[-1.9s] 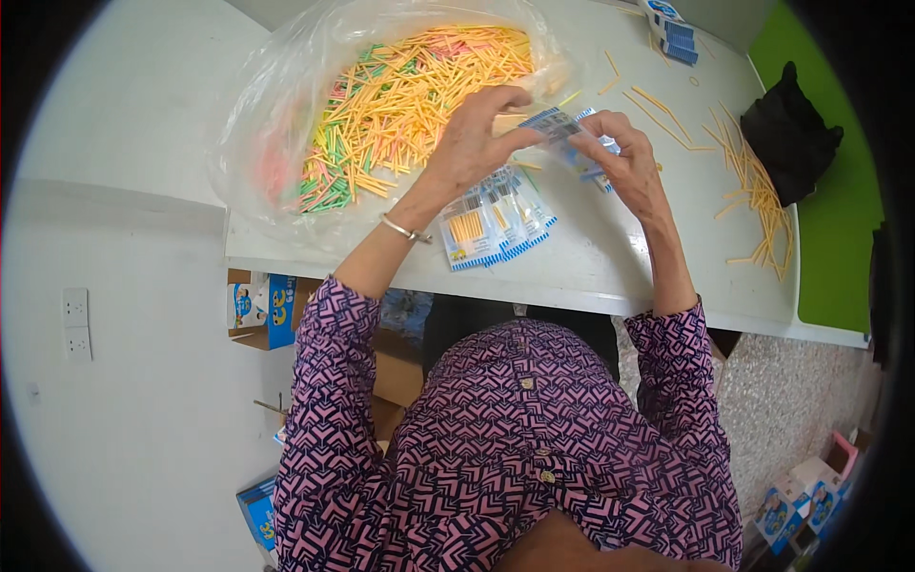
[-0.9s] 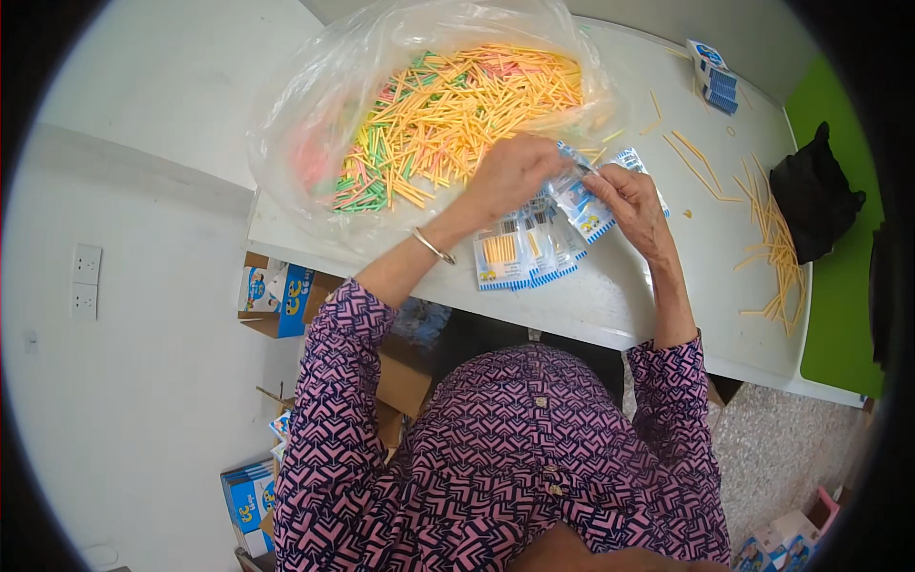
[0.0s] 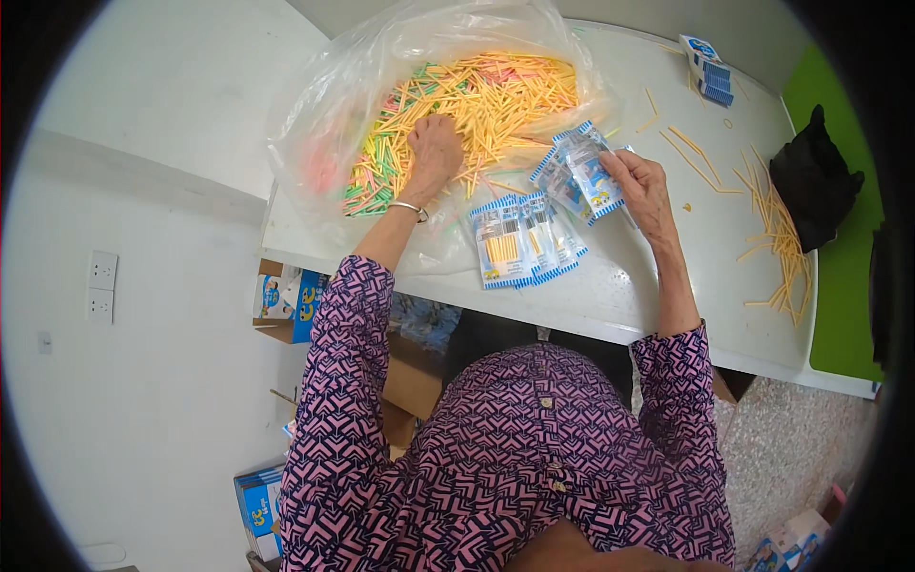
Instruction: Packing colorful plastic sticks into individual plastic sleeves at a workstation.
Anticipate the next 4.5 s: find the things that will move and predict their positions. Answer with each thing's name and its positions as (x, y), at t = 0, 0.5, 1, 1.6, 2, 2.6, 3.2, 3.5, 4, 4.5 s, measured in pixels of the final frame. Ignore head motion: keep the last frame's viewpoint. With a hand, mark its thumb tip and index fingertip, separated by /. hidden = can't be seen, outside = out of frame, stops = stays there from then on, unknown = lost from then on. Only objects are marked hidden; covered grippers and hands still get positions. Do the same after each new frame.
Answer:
blue-and-clear plastic sleeve: (590, 172) (545, 116) (530, 103) (543, 171) (546, 183) (561, 159) (565, 157) (561, 159) (549, 167) (552, 167)
bunch of yellow plastic sticks: (442, 129) (441, 95) (481, 108) (488, 102) (516, 136) hidden hidden hidden hidden hidden
few yellow plastic sticks: hidden hidden hidden hidden hidden hidden (473, 122) (466, 120) (507, 87) (536, 129)
left hand: (456, 136)/(451, 125) (447, 82)/(457, 89) (500, 100)/(494, 101) (466, 62)/(491, 75) (511, 101)/(530, 117) (468, 138)/(453, 144) (478, 130)/(464, 130) (474, 127)/(456, 134) (518, 83)/(502, 56) (534, 109)/(537, 105)
right hand: (605, 156)/(601, 176) (562, 109)/(544, 113) (537, 104)/(517, 99) (555, 158)/(544, 170) (555, 168)/(542, 177) (577, 153)/(562, 156) (580, 149)/(564, 152) (576, 153)/(564, 157) (564, 160)/(558, 170) (565, 164)/(555, 165)

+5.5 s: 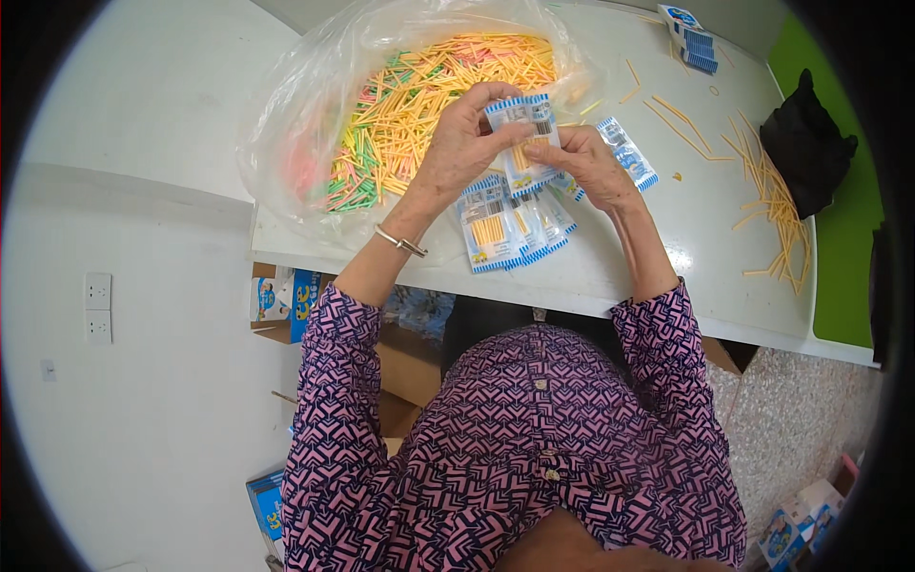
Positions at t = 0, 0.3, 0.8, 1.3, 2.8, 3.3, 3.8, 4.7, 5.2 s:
blue-and-clear plastic sleeve: (525, 143) (514, 166) (488, 223) stops
blue-and-clear plastic sleeve: hidden hidden (553, 155) (549, 143) (587, 122) (523, 73) (521, 59) (529, 136) (535, 140)
bunch of yellow plastic sticks: hidden hidden hidden hidden (454, 96) (476, 84) (475, 85) (470, 78) (489, 87)
left hand: (529, 131)/(521, 99) (513, 156)/(509, 127) (493, 193)/(483, 153) (534, 133)/(531, 121) (471, 103)/(461, 103) (472, 61)/(482, 66) (476, 66)/(484, 67) (466, 56)/(486, 62) (489, 60)/(502, 67)
right hand: (531, 149)/(521, 148) (540, 168)/(535, 164) (567, 159)/(579, 143) (559, 141)/(564, 138) (599, 111)/(596, 130) (514, 76)/(500, 75) (521, 68)/(507, 69) (543, 130)/(536, 141) (543, 138)/(533, 148)

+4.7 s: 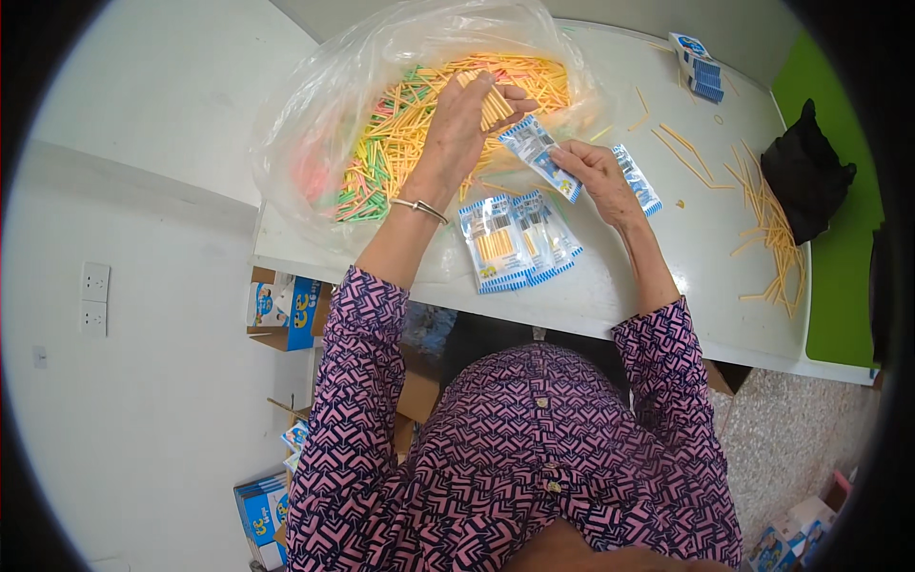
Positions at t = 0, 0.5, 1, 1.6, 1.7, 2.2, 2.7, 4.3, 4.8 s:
blue-and-clear plastic sleeve: (542, 159) (548, 164) (547, 168) (543, 171) (543, 172) (540, 170) (541, 181) (611, 129) (597, 135)
bunch of yellow plastic sticks: (489, 99) (508, 109) (502, 117) (491, 119) (491, 119) (485, 135) (499, 138) hidden hidden
single yellow plastic stick: hidden hidden hidden hidden hidden hidden hidden (548, 188) (547, 147)
left hand: (487, 77)/(505, 83) (510, 82)/(521, 90) (496, 88)/(501, 94) (474, 91)/(480, 93) (476, 92)/(484, 95) (479, 114)/(485, 116) (513, 129)/(523, 129) (524, 166)/(523, 162) (546, 180)/(550, 177)
right hand: (556, 154)/(547, 164) (556, 162)/(545, 171) (553, 167)/(543, 179) (552, 171)/(544, 183) (551, 170)/(543, 181) (553, 169)/(541, 175) (551, 172)/(539, 174) (610, 134)/(596, 136) (597, 144)/(585, 151)

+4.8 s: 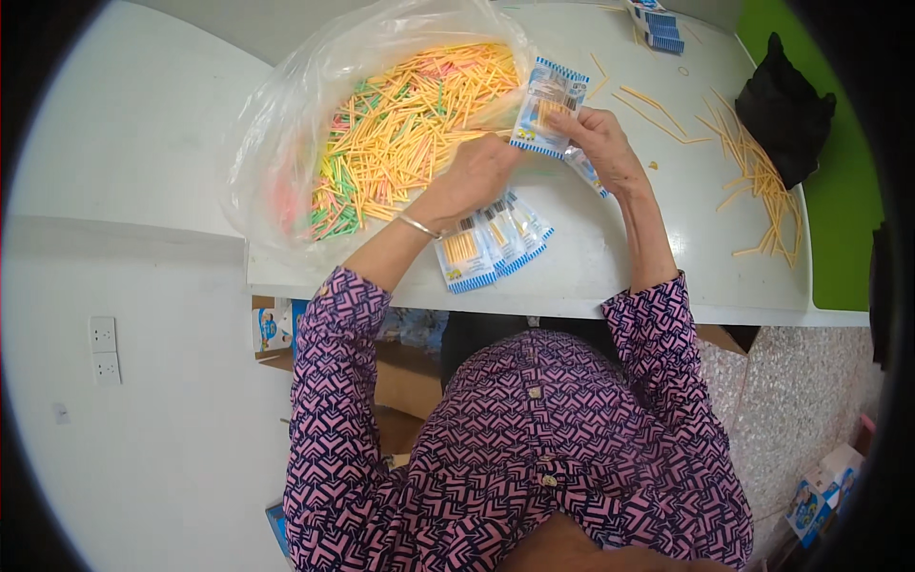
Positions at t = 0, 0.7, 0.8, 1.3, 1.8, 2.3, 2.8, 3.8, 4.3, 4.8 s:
blue-and-clear plastic sleeve: (549, 109) (518, 151) (515, 154) (515, 158) (512, 167) (510, 172) (516, 217) stops
blue-and-clear plastic sleeve: (588, 170) (588, 170) (588, 170) (588, 170) (588, 170) (588, 170) (587, 150) (508, 166) (517, 138) (528, 139)
single yellow plastic stick: (497, 131) (459, 44) (479, 67) (491, 117) hidden hidden hidden hidden hidden hidden
left hand: (508, 164)/(512, 159) (463, 52)/(435, 13) (475, 72)/(454, 33) (485, 113)/(477, 78) (500, 138)/(499, 126) (511, 157)/(499, 120) (513, 196)/(509, 159) (516, 151)/(516, 145) (426, 148)/(413, 132) (418, 136)/(412, 129)
right hand: (551, 117)/(542, 128) (519, 159)/(532, 176) (516, 163)/(526, 178) (516, 166)/(523, 178) (512, 173)/(510, 176) (512, 180)/(510, 180) (592, 152)/(614, 145) (541, 154)/(543, 161) (551, 133)/(554, 150) (554, 132)/(557, 150)

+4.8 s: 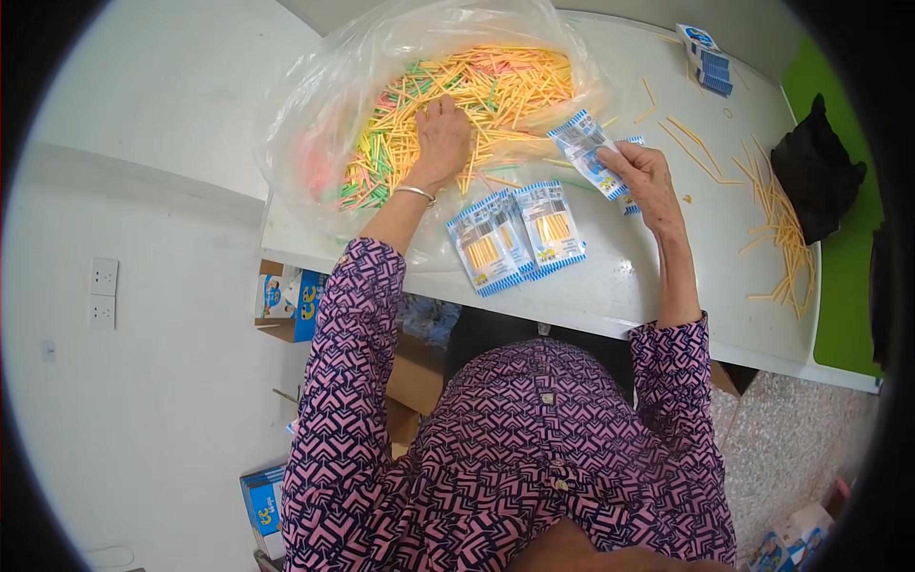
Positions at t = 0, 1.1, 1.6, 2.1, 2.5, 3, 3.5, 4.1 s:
blue-and-clear plastic sleeve: (590, 154) (522, 87) (535, 113) (534, 132) (542, 153) (548, 157) (548, 169) (545, 179)
bunch of yellow plastic sticks: (445, 112) (473, 98) (456, 87) (457, 87) (480, 84) (496, 110) (500, 121) (496, 133)
left hand: (462, 130)/(457, 122) (487, 84)/(488, 96) (468, 84)/(470, 94) (468, 83)/(471, 92) (473, 52)/(504, 73) (486, 83)/(512, 90) (494, 93)/(524, 102) (489, 99)/(507, 110)
right hand: (601, 151)/(601, 168) (521, 88)/(513, 86) (544, 114)/(537, 115) (545, 134)/(539, 141) (554, 154)/(542, 156) (560, 158)/(545, 160) (558, 168)/(544, 170) (555, 178)/(544, 181)

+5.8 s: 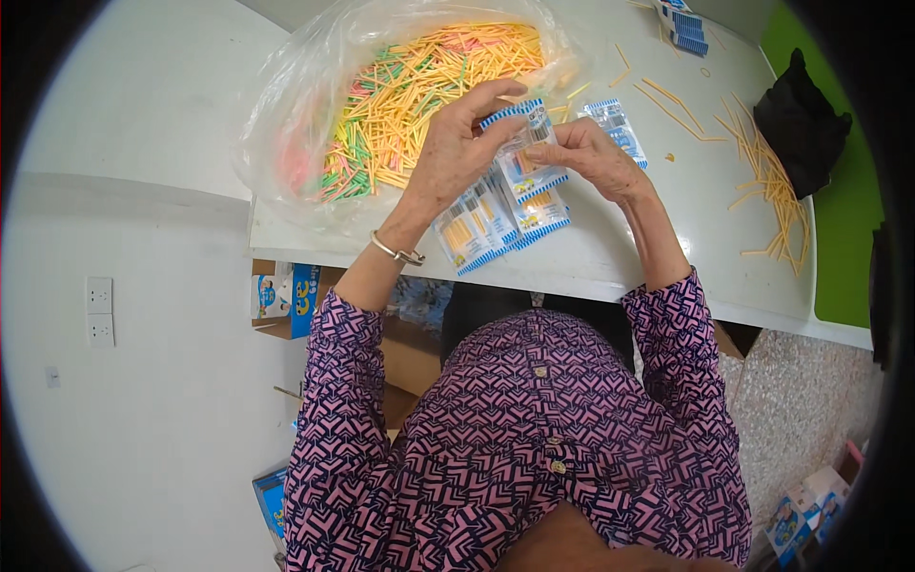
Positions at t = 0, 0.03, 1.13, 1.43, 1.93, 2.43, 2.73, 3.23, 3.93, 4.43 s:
blue-and-clear plastic sleeve: (538, 209) (538, 209) (529, 194) (535, 189) hidden hidden hidden hidden hidden hidden
blue-and-clear plastic sleeve: (523, 149) (523, 150) (479, 211) (494, 205) (519, 209) (536, 210) (528, 219) hidden hidden hidden
stack of filled plastic sleeves: (496, 220) (496, 220) (501, 206) (509, 201) (528, 202) (539, 200) (535, 207) (520, 215) (352, 322) (359, 317)
left hand: (520, 125)/(521, 102) (522, 128)/(522, 104) (475, 229)/(457, 209) (492, 223)/(473, 200) (512, 222)/(489, 187) (539, 224)/(518, 165) (533, 231)/(508, 173) (527, 244)/(529, 176) (353, 293)/(355, 274) (362, 294)/(360, 295)
right hand: (528, 155)/(519, 156) (528, 155)/(520, 156) (523, 187)/(550, 180) (521, 186)/(544, 174) (533, 204)/(552, 165) (546, 216)/(566, 162) (549, 253)/(542, 214) (521, 235)/(519, 192) (452, 298)/(435, 211) (409, 286)/(381, 272)

